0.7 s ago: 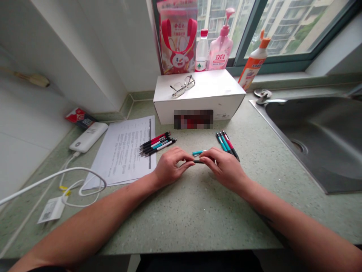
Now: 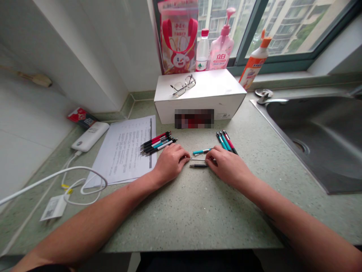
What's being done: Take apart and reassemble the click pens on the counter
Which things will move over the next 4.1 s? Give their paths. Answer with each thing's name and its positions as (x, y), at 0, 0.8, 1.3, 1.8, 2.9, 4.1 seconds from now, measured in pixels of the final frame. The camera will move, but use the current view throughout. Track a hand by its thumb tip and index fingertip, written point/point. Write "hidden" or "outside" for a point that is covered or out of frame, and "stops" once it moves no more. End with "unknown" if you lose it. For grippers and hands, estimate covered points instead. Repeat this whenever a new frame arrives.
teal click pen barrel: (202, 152) (202, 152) (202, 152) (202, 152) (203, 153) (212, 140)
right hand: (207, 158)/(208, 162) (210, 158)/(211, 161) (203, 158)/(203, 160) (198, 159)/(199, 161) (204, 153)/(204, 154) (209, 145)/(207, 140)

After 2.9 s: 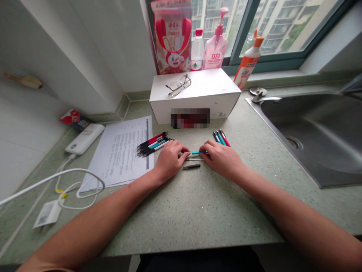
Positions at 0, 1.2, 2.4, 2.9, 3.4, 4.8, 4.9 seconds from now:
teal click pen barrel: (199, 153) (207, 141) (200, 148) (205, 144) (201, 144) (197, 153) (197, 153)
black pen grip section: (192, 167) (192, 167) (192, 167) (192, 161) (179, 146) (189, 152) (189, 152)
thin ink refill: (195, 159) (197, 160) (186, 150) (194, 142) (192, 145) hidden hidden
left hand: (189, 153)/(188, 154) (190, 160)/(189, 159) (189, 155)/(186, 141) (192, 163)/(193, 161) (180, 148)/(182, 146) (187, 153)/(186, 149) (186, 153)/(186, 152)
right hand: (201, 153)/(201, 154) (206, 145)/(203, 139) (202, 151)/(196, 149) (206, 147)/(198, 142) (209, 147)/(199, 144) (200, 153)/(195, 153) (201, 154)/(195, 153)

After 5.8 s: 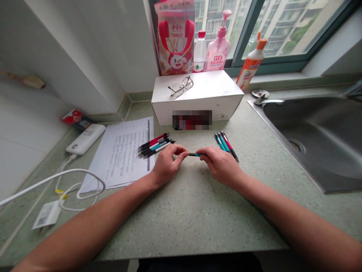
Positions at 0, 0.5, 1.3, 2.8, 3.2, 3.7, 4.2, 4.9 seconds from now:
teal click pen barrel: (199, 155) (199, 155) (208, 147) (210, 149) (237, 132) (230, 137) (232, 140) (232, 140)
black pen grip section: (191, 154) (191, 155) (192, 154) (195, 157) hidden hidden hidden (238, 153)
white click pen barrel: (165, 146) (165, 146) (165, 146) (165, 146) (165, 146) (170, 143) (176, 149) (197, 149)
black pen grip section: (150, 153) (150, 153) (150, 153) (150, 153) (150, 153) hidden hidden (181, 150)
left hand: (187, 154)/(186, 154) (188, 155)/(187, 154) (187, 157)/(188, 159) (192, 163)/(193, 163) (191, 162)/(194, 160) (171, 148)/(173, 143) (171, 150)/(172, 149) (185, 152)/(185, 150)
right hand: (202, 156)/(196, 154) (202, 156)/(196, 155) (207, 144)/(207, 139) (205, 147)/(200, 144) (231, 133)/(235, 131) (226, 136)/(232, 132) (209, 148)/(206, 147) (206, 149)/(204, 152)

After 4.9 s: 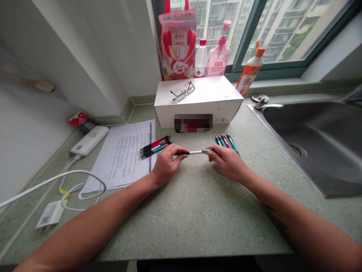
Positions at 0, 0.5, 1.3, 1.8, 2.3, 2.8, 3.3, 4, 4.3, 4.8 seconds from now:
white click pen barrel: (199, 152) (199, 155) (197, 158) (198, 157) (199, 157) (211, 145) (201, 157) stops
black pen grip section: (183, 153) (186, 155) (187, 158) (188, 158) (190, 157) (183, 152) (184, 157) (183, 153) (187, 155) (181, 148)
thin ink refill: hidden hidden hidden hidden hidden (196, 146) (194, 156) (193, 153) (198, 156) (201, 148)
left hand: (186, 154)/(187, 152) (185, 152)/(185, 152) (186, 152)/(186, 154) (187, 153)/(187, 156) (192, 161)/(195, 157) (184, 153)/(187, 151) (186, 157)/(188, 155) (183, 155)/(185, 153) (188, 157)/(191, 154) (179, 150)/(185, 150)
right hand: (207, 152)/(205, 154) (205, 153)/(202, 158) (201, 159)/(199, 160) (202, 158)/(199, 159) (201, 158)/(198, 156) (213, 146)/(208, 145) (204, 160)/(201, 160) (199, 159)/(198, 157) (200, 158)/(197, 152) (213, 148)/(210, 149)

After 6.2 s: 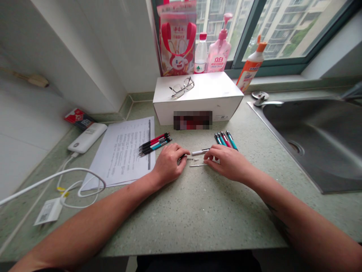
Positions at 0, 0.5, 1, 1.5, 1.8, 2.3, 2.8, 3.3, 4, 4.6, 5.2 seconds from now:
black pen grip section: (183, 157) (191, 157) (195, 155) (198, 155) (199, 157) (197, 171) (199, 167) (202, 158) (201, 159) (200, 157) (197, 158)
left hand: (185, 157)/(189, 155) (192, 160)/(192, 156) (189, 155)/(189, 155) (189, 156)/(189, 157) (190, 157)/(190, 158) (179, 155)/(180, 156) (184, 156)/(186, 157) (193, 160)/(193, 158) stops
right hand: (206, 161)/(206, 162) (196, 162)/(194, 155) (201, 155)/(202, 159) (198, 158)/(200, 157) (198, 158)/(197, 156) (198, 174)/(194, 172) (198, 170)/(196, 168) (199, 159)/(198, 157) stops

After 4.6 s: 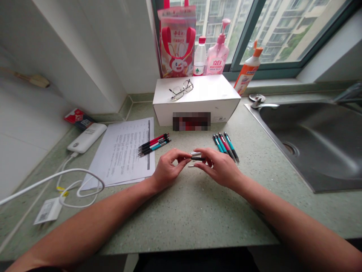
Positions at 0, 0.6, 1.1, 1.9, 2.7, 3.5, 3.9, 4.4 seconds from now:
white click pen barrel: (196, 153) (196, 153) (196, 153) (196, 153) (197, 154) (200, 155) (205, 148) (207, 147)
black pen grip section: (198, 158) (196, 158) (201, 171) (197, 172) stops
thin ink refill: (193, 166) (193, 166) (193, 166) (199, 164) (198, 163) (198, 163) (200, 165) (193, 148)
left hand: (190, 160)/(191, 158) (190, 160)/(191, 158) (196, 171)/(195, 171) (188, 162)/(188, 162) (195, 160)/(194, 159) (193, 156)/(191, 153) (191, 162)/(190, 163) (181, 149)/(181, 151)
right hand: (196, 162)/(195, 155) (197, 161)/(195, 157) (200, 159)/(201, 160) (207, 161)/(207, 164) (200, 155)/(197, 153) (200, 155)/(200, 156) (206, 150)/(202, 148) (210, 149)/(204, 147)

